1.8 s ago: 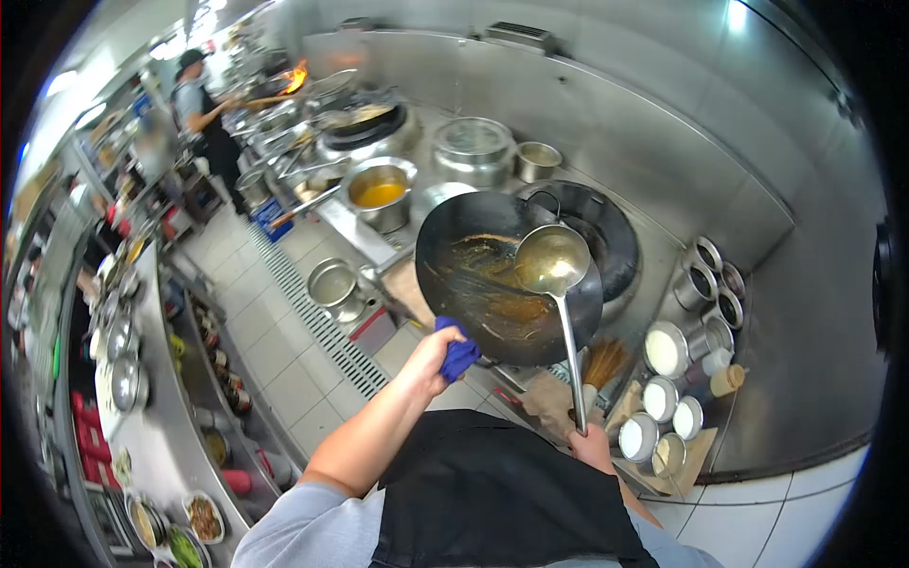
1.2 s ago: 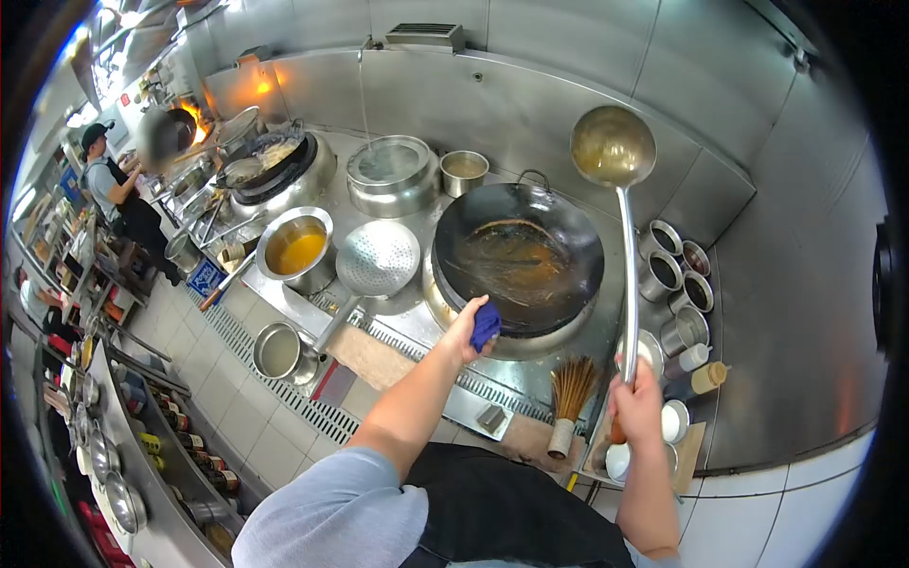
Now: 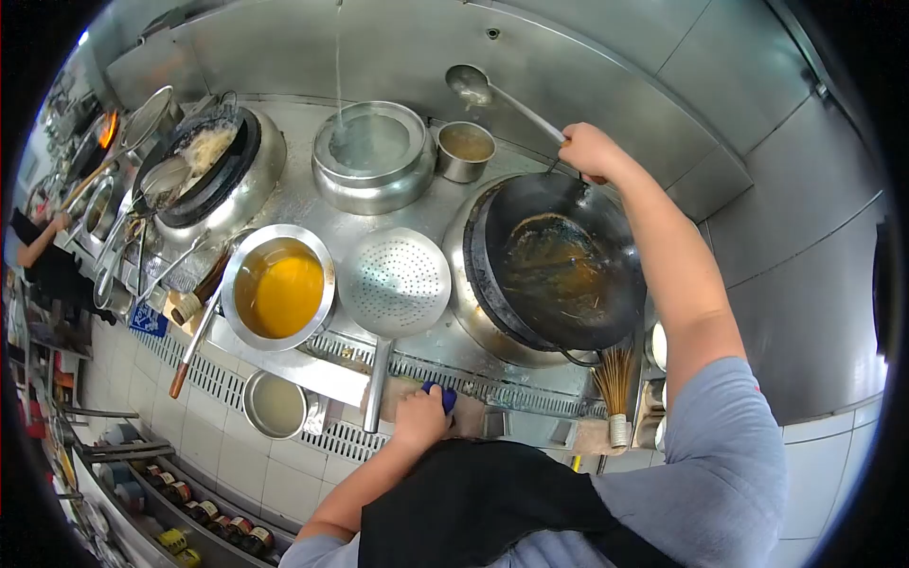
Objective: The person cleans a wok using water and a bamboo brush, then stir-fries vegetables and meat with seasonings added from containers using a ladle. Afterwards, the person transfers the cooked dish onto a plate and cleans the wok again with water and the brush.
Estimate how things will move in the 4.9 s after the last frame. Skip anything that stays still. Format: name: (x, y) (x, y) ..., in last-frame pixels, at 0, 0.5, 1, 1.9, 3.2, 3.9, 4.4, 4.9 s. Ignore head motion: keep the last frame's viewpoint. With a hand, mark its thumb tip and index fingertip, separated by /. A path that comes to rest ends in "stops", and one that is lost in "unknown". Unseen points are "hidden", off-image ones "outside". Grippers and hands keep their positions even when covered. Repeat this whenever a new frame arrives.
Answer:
steel ladle with wooden handle: (511, 102) (421, 140) (473, 176) (591, 164) (601, 270) (583, 331) (535, 311) (518, 325)
bamboo brush: (615, 393) (615, 393) (615, 393) (615, 393) (615, 393) (615, 393) (628, 393) (559, 287)
left hand: (442, 411)/(432, 397) (444, 422)/(422, 394) (472, 452)/(465, 444) (444, 469)/(435, 459) (590, 377)/(582, 360) (598, 393)/(588, 370) (522, 388)/(495, 356) (491, 397)/(476, 387)
right hand: (572, 156)/(573, 154) (445, 187)/(450, 192) (538, 205)/(518, 210) (639, 274)/(636, 243) (658, 336)/(641, 333) (607, 396)/(596, 389) (630, 420)/(635, 398) (595, 315)/(583, 291)

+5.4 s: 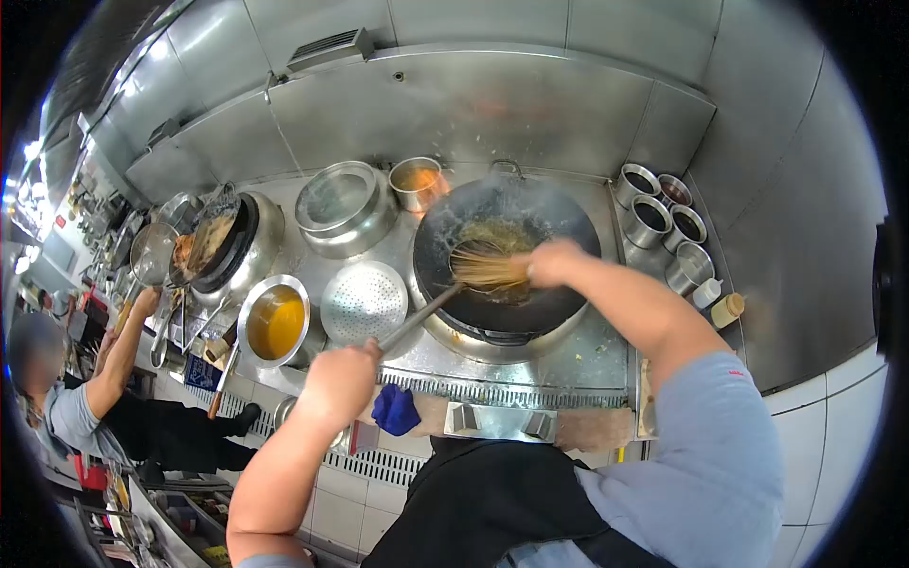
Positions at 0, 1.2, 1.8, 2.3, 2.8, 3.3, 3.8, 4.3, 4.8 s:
steel ladle with wooden handle: (433, 305) (365, 256) (365, 354) stops
bamboo brush: (494, 267) (480, 274) (468, 246) (480, 257) (475, 225) (507, 258) (548, 268) (468, 242) (531, 266)
left hand: (364, 362)/(366, 344) (351, 381)/(338, 378) (356, 437)/(349, 438) (359, 438)/(351, 438) (402, 398)/(383, 374) (504, 370)/(509, 337) (496, 374)/(503, 338) stops
right hand: (534, 274)/(514, 257) (522, 301)/(518, 271) (488, 259)/(496, 257) (498, 266)/(505, 261) (498, 248)/(504, 249) (529, 271)/(531, 267) (564, 298)/(568, 295) (490, 253)/(495, 249) (551, 278)/(558, 280)

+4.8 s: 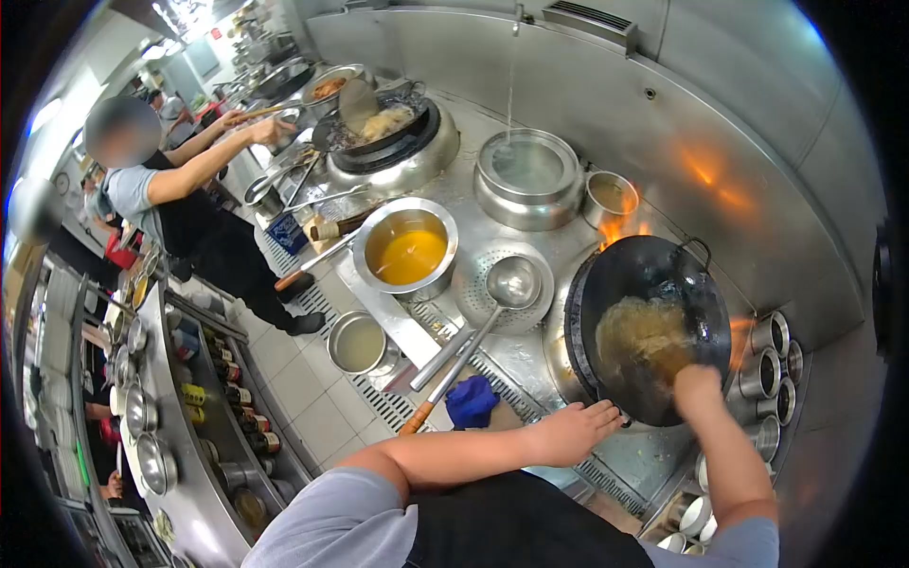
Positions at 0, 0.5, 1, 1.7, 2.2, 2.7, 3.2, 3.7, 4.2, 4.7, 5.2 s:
black wok: (655, 329) (653, 330) (649, 332) (654, 368) (675, 287) (627, 356) (644, 330) (653, 333) (655, 332) (659, 336) (643, 341)
bamboo brush: (672, 361) (663, 398) (725, 332) (726, 497) (736, 481) (816, 340) (722, 288) (739, 263) (733, 282) (792, 304) (649, 483)
left hand: (589, 445)/(620, 416) (602, 447)/(628, 418) (619, 430)/(607, 423) (635, 475)/(613, 465) (670, 363)/(646, 364) (619, 475)/(610, 466) (625, 426)/(618, 424) (619, 433)/(612, 426) (625, 431)/(614, 425) (628, 431)/(620, 422) (501, 467)/(500, 458)
right hand: (682, 386)/(684, 390) (683, 427)/(690, 403) (723, 374)/(735, 346) (713, 552)/(735, 506) (716, 532)/(739, 496) (797, 376)/(817, 354) (705, 297)/(697, 296) (732, 300)/(745, 295) (721, 319)/(728, 315) (782, 340)/(799, 325) (616, 513)/(639, 486)

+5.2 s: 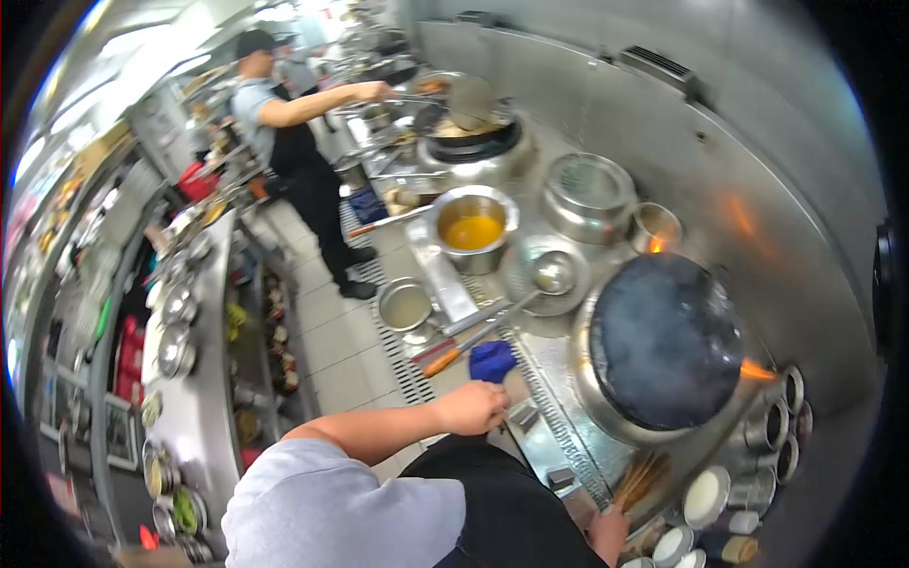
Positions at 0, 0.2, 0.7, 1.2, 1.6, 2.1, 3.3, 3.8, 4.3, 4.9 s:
steel ladle with wooden handle: (511, 310) (511, 310) (511, 310) (511, 310) (511, 310) (511, 310) (539, 300) (485, 258) (546, 245) (682, 439)
small steel bowl: (189, 511) (189, 511) (189, 511) (189, 511) (196, 500) (193, 467) (238, 418) (307, 391) (373, 347) (599, 295)
sliced green vegetables and meat: (186, 511) (186, 511) (186, 511) (186, 511) (194, 500) (193, 466) (239, 417) (310, 392) (380, 352) (597, 294)
left hand: (501, 413)/(503, 405) (454, 447)/(454, 439) (324, 491)/(320, 488) (214, 520)/(223, 524) (209, 517)/(209, 517) (201, 485)/(203, 488) (228, 446)/(231, 443) (288, 416)/(287, 417) (346, 363)/(348, 364) (558, 275)/(556, 271)
right hand: (596, 516)/(625, 495) (540, 486)/(548, 471) (516, 480)/(525, 473) (465, 482)/(474, 471) (375, 479)/(378, 465) (376, 490)/(381, 476) (507, 340)/(509, 340) (490, 310)/(494, 310) (563, 313)/(548, 303) (612, 533)/(633, 522)

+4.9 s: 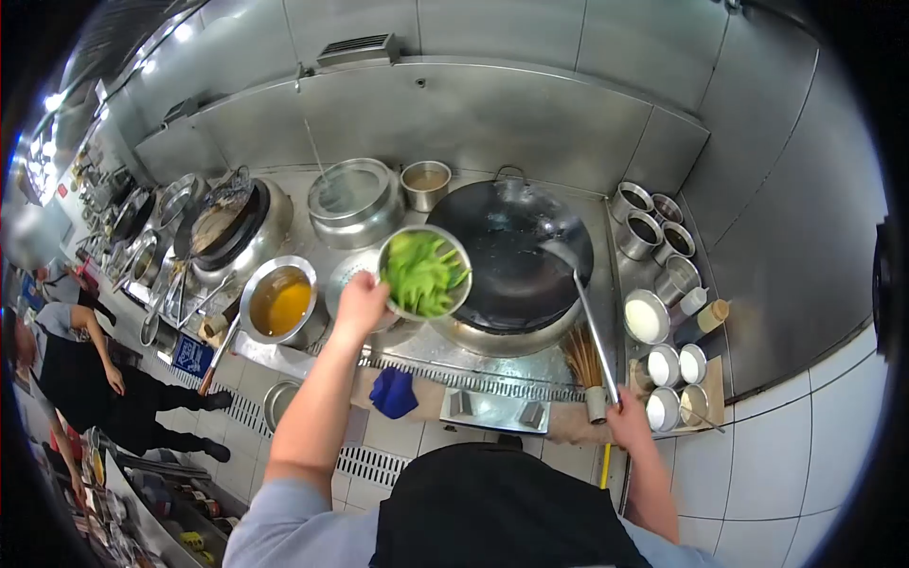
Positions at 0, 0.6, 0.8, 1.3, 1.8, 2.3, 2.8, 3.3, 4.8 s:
steel ladle with wooden handle: (585, 307) (596, 303) (608, 268) (439, 309) (292, 427) (299, 420) (283, 436) (280, 394) (668, 211)
small steel bowl: (425, 273) (515, 219) (466, 232) (289, 447) outside outside outside outside hidden
sliced green vegetables and meat: (422, 273) (507, 266) stops
left hand: (380, 286)/(376, 284) (490, 239)/(489, 231) (441, 243)/(436, 233) (299, 466)/(299, 462) outside outside outside (327, 522)/(330, 522) (380, 526)/(378, 528)
right hand: (611, 407)/(616, 386) (641, 404)/(642, 384) (651, 372)/(645, 357) (510, 372)/(500, 370) (386, 435)/(379, 437) (347, 433)/(350, 431) (322, 443)/(322, 444) (375, 439)/(349, 439) (660, 243)/(661, 245)

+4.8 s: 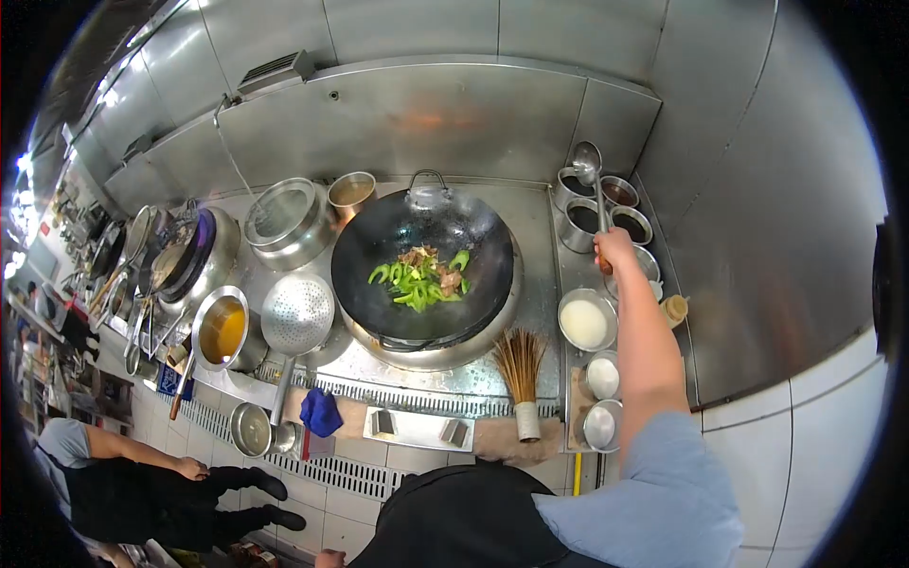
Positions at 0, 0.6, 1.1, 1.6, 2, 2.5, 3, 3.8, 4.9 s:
steel ladle with wooden handle: (599, 199) (614, 195) (608, 201) (504, 254) (573, 245) (615, 248) (622, 241) (498, 265) (657, 250)
left hand: (336, 535)/(336, 537) (371, 536)/(368, 532) (381, 560)/(377, 561) (361, 542)/(356, 546) (346, 543)/(341, 545) (347, 544)/(340, 545) (364, 542)/(356, 545) (356, 535)/(351, 538) (350, 518)/(348, 513)
right hand: (594, 237)/(596, 239) (615, 227)/(615, 231) (618, 239)/(618, 241) (548, 342)/(540, 321) (582, 322)/(580, 317) (612, 293)/(614, 292) (623, 292)/(624, 292) (527, 343)/(526, 335) (643, 296)/(641, 299)

